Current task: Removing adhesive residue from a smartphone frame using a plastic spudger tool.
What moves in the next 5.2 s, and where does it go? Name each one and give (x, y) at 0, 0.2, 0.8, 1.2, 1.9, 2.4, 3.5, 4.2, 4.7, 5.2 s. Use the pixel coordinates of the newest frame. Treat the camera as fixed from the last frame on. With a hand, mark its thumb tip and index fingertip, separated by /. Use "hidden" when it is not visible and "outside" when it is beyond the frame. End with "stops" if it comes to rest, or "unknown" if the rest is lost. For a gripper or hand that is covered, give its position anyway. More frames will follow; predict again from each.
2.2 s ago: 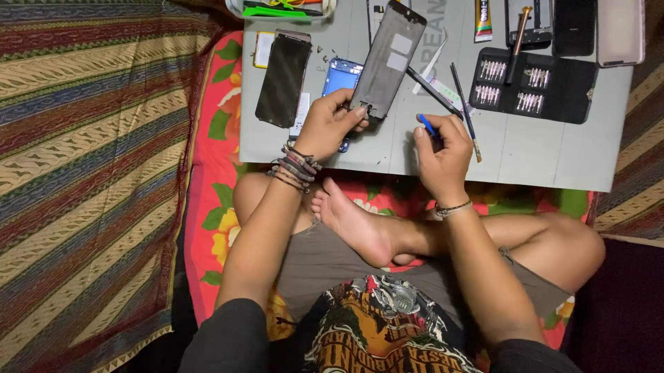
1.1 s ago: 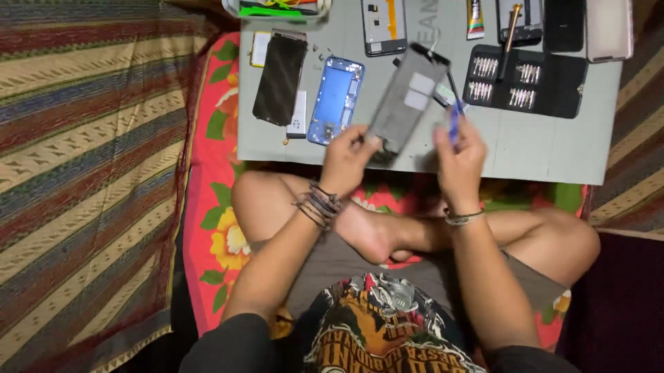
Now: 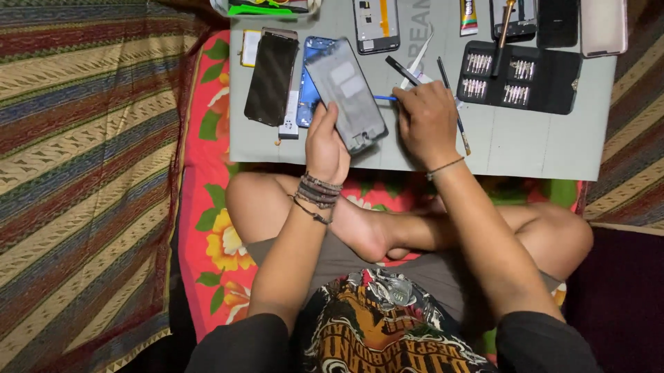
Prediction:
gray smartphone frame: (345, 95) (342, 84) (355, 83) (339, 111) (334, 140) (336, 144) (350, 132) (350, 135) (342, 131) (349, 129)
blue plastic spudger: (392, 98) (411, 103) stops
thin dark-handled paintbrush: (454, 106) (454, 106) (484, 113) (542, 157) (498, 164) (493, 173) (499, 165) (503, 170) (493, 186) (527, 182)
left hand: (329, 104)/(333, 86) (336, 95)/(334, 65) (330, 94)/(361, 57) (322, 125)/(336, 69) (283, 177)/(340, 103) (295, 177)/(327, 104) (306, 155)/(346, 97) (303, 166)/(344, 94) (286, 146)/(337, 87) (288, 141)/(346, 86)
right hand: (401, 102)/(394, 93) (418, 103)/(425, 80) (477, 131)/(482, 124) (464, 137)/(456, 126) (432, 135)/(430, 124) (416, 156)/(415, 149) (428, 147)/(420, 146) (435, 139)/(425, 142) (419, 150)/(412, 150) (428, 170)/(417, 174)

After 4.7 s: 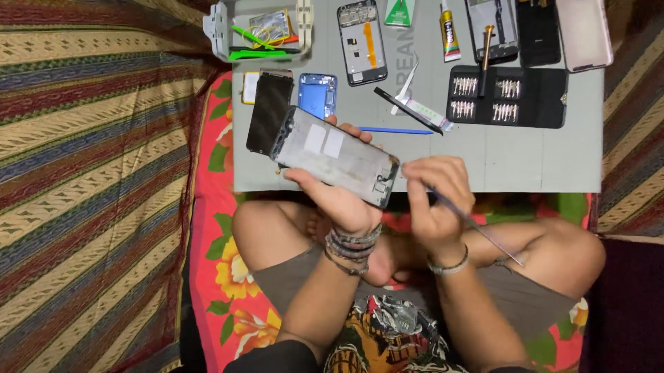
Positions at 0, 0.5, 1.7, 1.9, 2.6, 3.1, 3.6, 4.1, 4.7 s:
gray smartphone frame: (335, 157) (341, 156) (342, 154) (340, 155) (336, 163) (335, 167) (335, 175) (344, 175) (358, 168)
thin dark-handled paintbrush: (460, 212) (489, 211) (491, 245) (443, 218) (468, 222) (495, 212) (499, 220) (470, 215) (496, 211)
left hand: (282, 174)/(330, 117) (283, 170)/(337, 116) (283, 174)/(347, 115) (284, 182)/(345, 119) (293, 204)/(335, 125) (282, 193)/(334, 126) (287, 212)/(328, 136) (297, 200)/(341, 137) (309, 166)/(354, 131)
right hand: (408, 174)/(403, 174) (416, 193)/(408, 197) (412, 218)/(406, 216) (421, 209)/(414, 211) (413, 191)/(411, 184) (443, 182)/(437, 174) (440, 190)/(435, 185) (421, 181)/(420, 176) (438, 179)/(429, 181)

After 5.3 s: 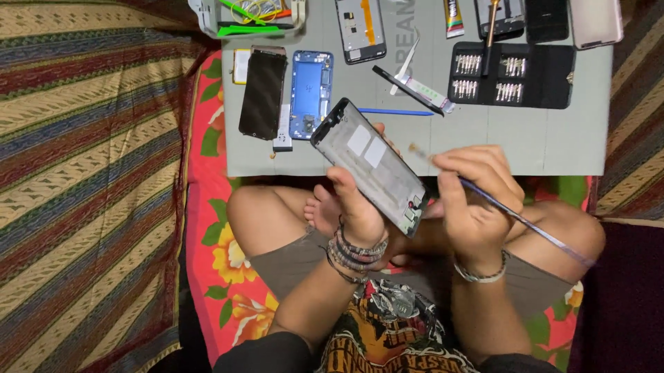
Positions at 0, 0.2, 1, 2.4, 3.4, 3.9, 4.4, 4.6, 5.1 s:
gray smartphone frame: (370, 168) (371, 170) (357, 167) (390, 178) (382, 181) (374, 184) (328, 159) (333, 157) (346, 160)
thin dark-handled paintbrush: (500, 205) (488, 205) (518, 216) (492, 201) (473, 188) (522, 188) (413, 111) (398, 107) (396, 111)
left hand: (314, 176)/(368, 124) (318, 179)/(372, 130) (310, 167)/(359, 127) (363, 178)/(406, 143) (347, 162)/(403, 147) (323, 164)/(408, 152) (275, 144)/(345, 120) (280, 142)/(352, 116) (295, 158)/(367, 120)
right hand: (439, 165)/(433, 164) (433, 163)/(427, 163) (442, 199)/(437, 188) (422, 170)/(420, 161) (432, 183)/(425, 162) (448, 194)/(445, 170) (418, 131)/(421, 107) (414, 125)/(416, 109) (412, 128)/(413, 110)

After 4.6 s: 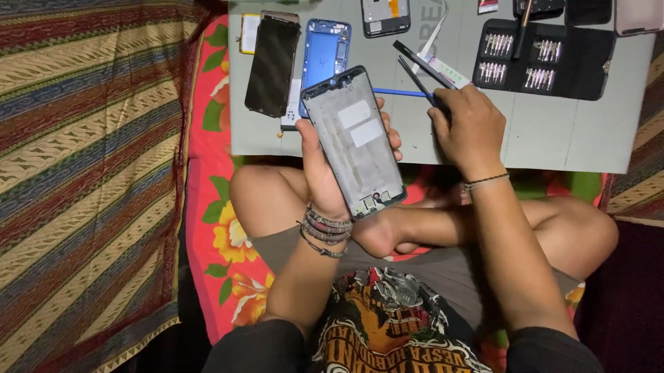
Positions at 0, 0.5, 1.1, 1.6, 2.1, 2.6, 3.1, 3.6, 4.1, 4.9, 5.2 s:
gray smartphone frame: (353, 143) (368, 147) (339, 143) (357, 140) (379, 158) (384, 165) (378, 164) (374, 162) (377, 161) (384, 163) (386, 167)
blue plastic spudger: (403, 92) (403, 92) (410, 89) (468, 104) (529, 127) (483, 197) (490, 195) (465, 199) (468, 199) (477, 194) (473, 196)
thin dark-handled paintbrush: (424, 91) (434, 96) (424, 113) stops
left hand: (298, 123)/(377, 99) (313, 142)/(394, 104) (285, 128)/(355, 100) (304, 131)/(375, 98) (326, 149)/(400, 116) (361, 189)/(342, 153) (330, 161)/(346, 175) (320, 156)/(375, 118) (323, 153)/(378, 117) (336, 147)/(388, 115) (338, 151)/(390, 121)
right hand: (435, 112)/(439, 94) (439, 116)/(443, 95) (444, 95)/(447, 94) (463, 114)/(466, 107) (442, 151)/(458, 140) (420, 150)/(431, 153) (424, 151)/(428, 156) (414, 157)/(421, 162) (419, 155)/(425, 161) (430, 155)/(436, 158) (426, 156)/(431, 159)

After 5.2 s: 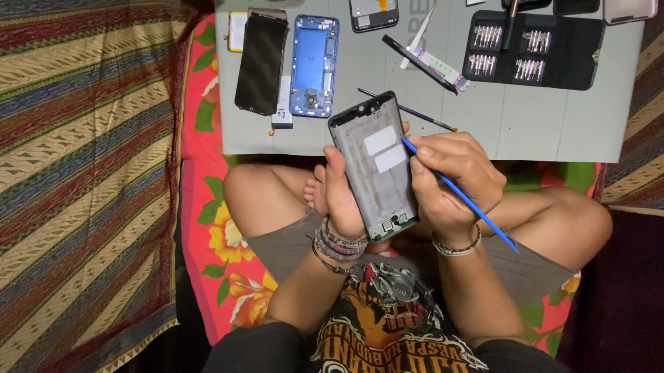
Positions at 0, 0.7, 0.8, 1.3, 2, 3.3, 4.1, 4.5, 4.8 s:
blue plastic spudger: (459, 193) (458, 200) (454, 199) (454, 203) (452, 200) (446, 202) (439, 195) (456, 191) (446, 182)
left hand: (325, 151)/(377, 119) (324, 154)/(376, 121) (323, 155)/(374, 121) (321, 155)/(374, 120) (320, 153)/(376, 125) (337, 149)/(335, 174) (333, 151)/(332, 175) (317, 151)/(372, 122) (319, 155)/(381, 145)
right hand: (410, 153)/(416, 156) (410, 156)/(414, 163) (409, 155)/(413, 161) (408, 157)/(411, 165) (406, 157)/(412, 160) (406, 155)/(408, 161) (400, 149)/(401, 155) (410, 152)/(419, 153) (424, 131)/(404, 121)

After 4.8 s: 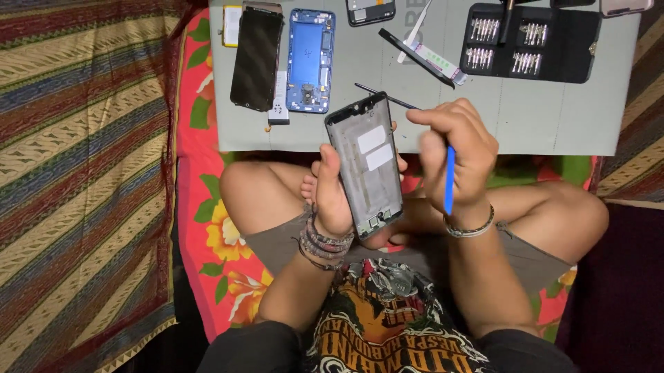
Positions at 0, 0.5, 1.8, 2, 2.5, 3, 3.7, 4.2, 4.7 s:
gray smartphone frame: (364, 165) (378, 168) (365, 169) (363, 169) (359, 164) (357, 163) (353, 153) (360, 143) (376, 145)
blue plastic spudger: (449, 178) (435, 162) (517, 127) (507, 119) (542, 100) (533, 109) (405, 148) (396, 149) (403, 118)
left hand: (319, 150)/(382, 138) (352, 154)/(388, 125) (318, 137)/(389, 136) (317, 139)/(380, 131) (317, 135)/(373, 126) (314, 133)/(371, 128) (304, 137)/(361, 123) (307, 133)/(358, 114) (347, 100)/(368, 111)
right hand: (428, 125)/(406, 114) (402, 135)/(404, 138) (460, 114)/(451, 127) (474, 108)/(464, 138) (484, 109)/(469, 129) (524, 112)/(438, 102) (421, 167)/(407, 136) (415, 183)/(399, 147) (432, 151)/(405, 115)

